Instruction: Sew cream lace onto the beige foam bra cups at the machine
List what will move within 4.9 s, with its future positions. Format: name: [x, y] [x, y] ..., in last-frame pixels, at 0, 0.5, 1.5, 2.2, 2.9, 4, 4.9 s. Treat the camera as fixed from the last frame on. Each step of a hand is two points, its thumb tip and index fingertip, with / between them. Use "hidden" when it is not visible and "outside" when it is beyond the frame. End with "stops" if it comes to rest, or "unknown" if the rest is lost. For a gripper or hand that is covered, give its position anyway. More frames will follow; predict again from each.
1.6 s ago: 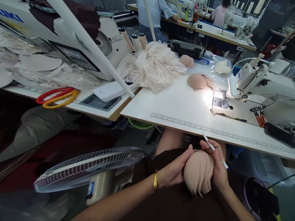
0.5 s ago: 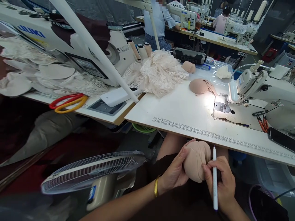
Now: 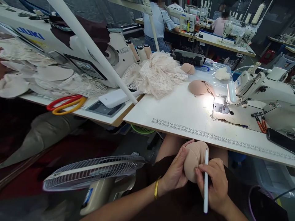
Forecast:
white marking pen: [206, 180] [215, 176] [228, 158] [227, 160] [227, 162] [227, 162] [223, 163]
left hand: [186, 145]/[194, 142] [180, 144]/[196, 141] [180, 154]/[192, 141] [181, 154]/[193, 139] [181, 153]/[193, 138] [182, 152]/[193, 138] [183, 152]/[194, 138]
right hand: [199, 169]/[198, 167] [206, 168]/[208, 163] [225, 152]/[223, 162] [223, 154]/[219, 161] [221, 157]/[218, 163] [221, 158]/[217, 163] [217, 158]/[213, 163]

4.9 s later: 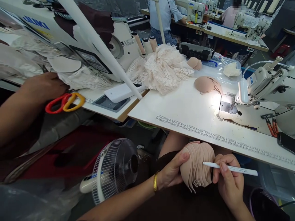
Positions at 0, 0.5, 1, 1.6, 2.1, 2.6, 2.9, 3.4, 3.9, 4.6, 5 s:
nested stack of beige foam cups: [197, 165] [197, 165] [198, 166] [198, 165] [198, 165] [198, 165] [198, 165] [198, 164] [199, 164] [200, 170] [201, 171]
white marking pen: [230, 168] [232, 169] [228, 170] [227, 173] [227, 171] [225, 174] [225, 173] [226, 174] [226, 179] [234, 167] [214, 171]
left hand: [188, 154]/[199, 138] [188, 152]/[199, 140] [189, 151]/[199, 146] [189, 150]/[199, 146] [189, 151]/[199, 146] [189, 150]/[199, 146] [189, 150]/[199, 146] [189, 149]/[199, 145] [190, 150]/[200, 146] [194, 158]/[201, 142] [206, 204]/[211, 138]
right hand: [224, 163]/[219, 167] [224, 164]/[219, 167] [220, 165]/[215, 169] [217, 170]/[212, 174] [218, 167]/[213, 170] [216, 170]/[211, 172] [215, 170]/[210, 171] [216, 172]/[210, 172] [213, 175]/[208, 174] [222, 163]/[219, 153] [196, 180]/[201, 158]

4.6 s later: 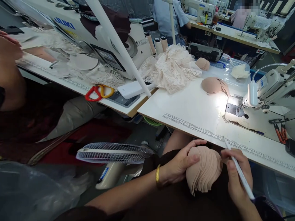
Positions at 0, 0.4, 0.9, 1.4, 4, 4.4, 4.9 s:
nested stack of beige foam cups: [204, 169] [205, 171] [203, 154] hidden hidden [198, 158] [199, 158]
white marking pen: [239, 170] [218, 172] [222, 168] [253, 176] [235, 164] stops
left hand: [199, 157]/[205, 142] [209, 204]/[217, 139] [185, 146]/[206, 138] unknown
right hand: [227, 164]/[224, 155] [200, 179]/[205, 158] [207, 169]/[223, 152] [240, 162]/[236, 154] [230, 159]/[225, 166] [228, 160]/[222, 164] [228, 160]/[222, 165]

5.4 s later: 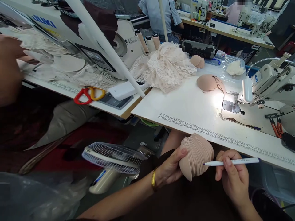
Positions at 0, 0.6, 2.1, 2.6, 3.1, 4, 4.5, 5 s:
white marking pen: [231, 162] [228, 165] [225, 167] [228, 169] [228, 169] [224, 162] [228, 161] [237, 167]
left hand: [187, 148]/[200, 142] [189, 149]/[202, 143] [189, 150]/[199, 140] [187, 148]/[199, 137] [190, 150]/[200, 139] [192, 151]/[201, 140] [192, 151]/[201, 138] [201, 146]/[204, 137]
right hand: [225, 158]/[219, 164] [221, 161]/[215, 167] [216, 165]/[211, 169] [219, 166]/[213, 167] [218, 166]/[212, 168] [217, 159]/[212, 162] [221, 157]/[217, 160] [226, 161]/[224, 154]

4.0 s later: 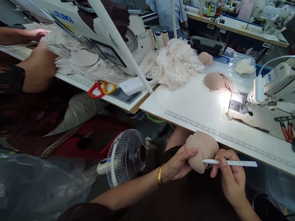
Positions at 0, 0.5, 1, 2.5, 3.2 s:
nested stack of beige foam cups: [201, 151] [202, 152] [203, 153] [204, 130] [208, 122]
white marking pen: [230, 163] [235, 162] [244, 169] [230, 140] [231, 149]
left hand: [197, 149]/[207, 138] [198, 149]/[206, 137] [207, 144]/[209, 136] [205, 115]/[206, 116] [194, 107]/[205, 109]
right hand: [223, 160]/[217, 162] [227, 158]/[222, 161] [233, 162]/[231, 155] [220, 131]/[221, 124] [218, 138]/[222, 136]

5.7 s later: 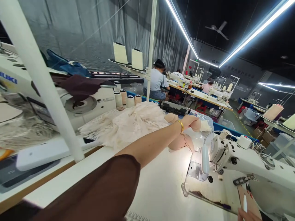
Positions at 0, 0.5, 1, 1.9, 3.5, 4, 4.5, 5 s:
white marking pen: hidden hidden [233, 211] [235, 218] stops
loose pile of beige foam cups: [181, 142] [181, 142] [181, 160] [166, 175] [167, 176] [169, 174] [174, 173] [174, 173]
beige foam cup piece: hidden hidden hidden hidden hidden [183, 174] [192, 192] [200, 208]

